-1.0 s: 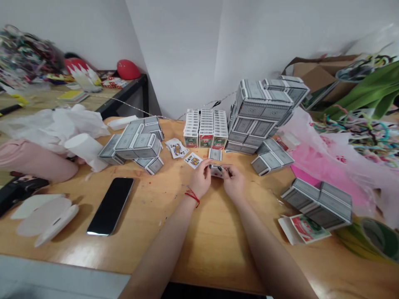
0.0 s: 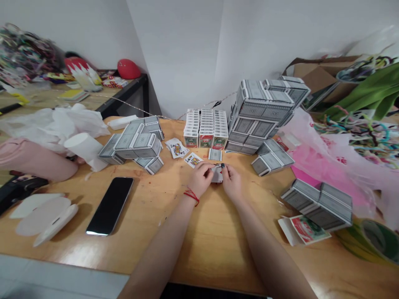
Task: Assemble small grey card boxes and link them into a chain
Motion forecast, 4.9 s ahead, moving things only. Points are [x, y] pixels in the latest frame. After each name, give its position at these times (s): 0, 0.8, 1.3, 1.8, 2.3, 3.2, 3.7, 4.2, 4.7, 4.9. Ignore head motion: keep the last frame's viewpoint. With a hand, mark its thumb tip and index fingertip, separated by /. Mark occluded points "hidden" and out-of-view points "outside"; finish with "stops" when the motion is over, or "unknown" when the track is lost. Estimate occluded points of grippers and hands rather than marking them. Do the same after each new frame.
left hand: [211, 171]/[216, 169] [212, 169]/[214, 162] [207, 170]/[214, 167] [210, 169]/[214, 165] [207, 168]/[209, 167] [207, 167]/[211, 163] [209, 171]/[215, 165] [212, 169]/[211, 167] [207, 170]/[214, 163] [211, 172]/[212, 159]

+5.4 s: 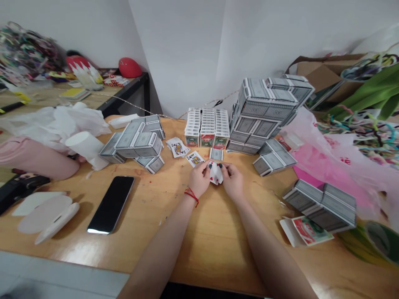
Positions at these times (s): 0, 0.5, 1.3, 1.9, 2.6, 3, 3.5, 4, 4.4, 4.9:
left hand: [209, 168]/[214, 160] [212, 166]/[215, 161] [209, 171]/[218, 167] [216, 170]/[218, 169] [215, 172]/[217, 166] [216, 170]/[218, 166] [208, 165]/[210, 164] stops
right hand: [223, 167]/[219, 166] [224, 166]/[222, 166] [221, 168]/[219, 169] [222, 168]/[222, 168] [225, 166]/[225, 165] [225, 166]/[221, 166] [221, 165]/[211, 165] [220, 168]/[213, 166] [221, 167]/[210, 169] [222, 166]/[214, 170]

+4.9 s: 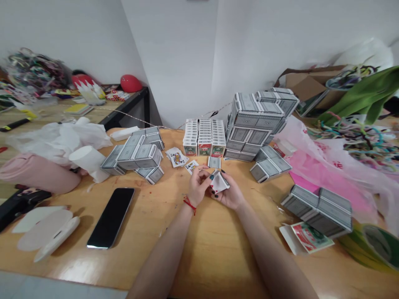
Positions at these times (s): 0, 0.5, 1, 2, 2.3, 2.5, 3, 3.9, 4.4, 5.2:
folded grey-backed playing card piece: [219, 182] [218, 195] [214, 184] [218, 179] [217, 179] [216, 179] [215, 179] [217, 177] [216, 176] [214, 175]
left hand: [212, 179]/[210, 172] [212, 194]/[218, 192] [205, 178]/[202, 179] [218, 190]/[217, 191] [217, 189]/[219, 188] [216, 187]/[219, 182] [217, 186]/[219, 186] [212, 177]/[213, 176] [216, 184]/[217, 171] [213, 184]/[213, 170]
right hand: [220, 174]/[212, 179] [215, 185]/[210, 201] [216, 178]/[205, 184] [220, 175]/[218, 171] [220, 175]/[217, 171] [219, 176]/[216, 172] [216, 177]/[213, 175] [212, 183]/[219, 167] [221, 175]/[223, 165] [220, 175]/[216, 174]

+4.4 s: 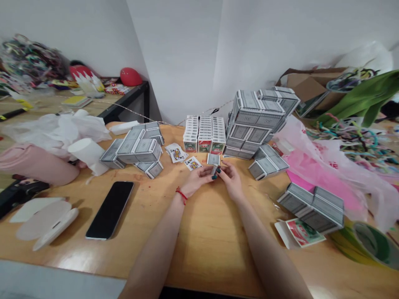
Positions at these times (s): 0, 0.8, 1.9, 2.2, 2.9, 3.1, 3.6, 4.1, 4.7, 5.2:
folded grey-backed playing card piece: [215, 172] [213, 171] [213, 172] [212, 169] [210, 174] [212, 176] [212, 179] [228, 166] stops
left hand: [215, 179]/[216, 168] [212, 181]/[212, 166] [211, 179]/[212, 165] [210, 177]/[210, 162] [208, 170]/[206, 173] [208, 168]/[207, 174] [208, 169]/[207, 181] [198, 168]/[196, 166] [201, 172]/[193, 158] [201, 172]/[194, 158]
right hand: [220, 172]/[222, 162] [219, 171]/[215, 171] [221, 171]/[216, 172] [215, 175]/[215, 167] [210, 177]/[210, 174] [212, 175]/[211, 177] [216, 172]/[215, 185] [229, 166]/[228, 167] [231, 171]/[230, 169] [219, 174]/[217, 172]

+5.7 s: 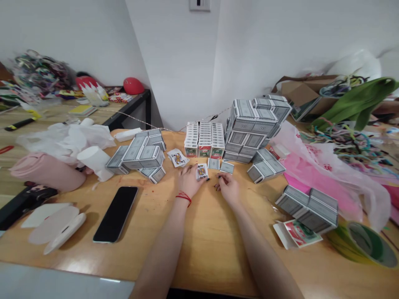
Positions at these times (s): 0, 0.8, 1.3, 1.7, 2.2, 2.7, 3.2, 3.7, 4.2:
jack playing card: [201, 171] [204, 172] [204, 177] [205, 177] [208, 175] [214, 174] [217, 173] [215, 170] [214, 174]
queen playing card: [178, 158] [178, 158] [179, 157] [179, 158] [181, 159] [200, 164] [203, 171] [207, 177] [207, 178]
left hand: [206, 179]/[198, 166] [193, 171]/[197, 166] [182, 168]/[183, 162] [185, 169]/[183, 159] [181, 166]/[183, 164] [192, 166]/[194, 164] [191, 173]/[193, 175] [200, 176]/[205, 177] [200, 172]/[202, 170]
right hand: [220, 178]/[218, 175] [215, 179]/[210, 174] [216, 178]/[211, 178] [216, 178]/[211, 178] [217, 177]/[213, 176] [219, 175]/[221, 171] [222, 174]/[220, 170] [215, 180]/[216, 171] [214, 178]/[216, 178]

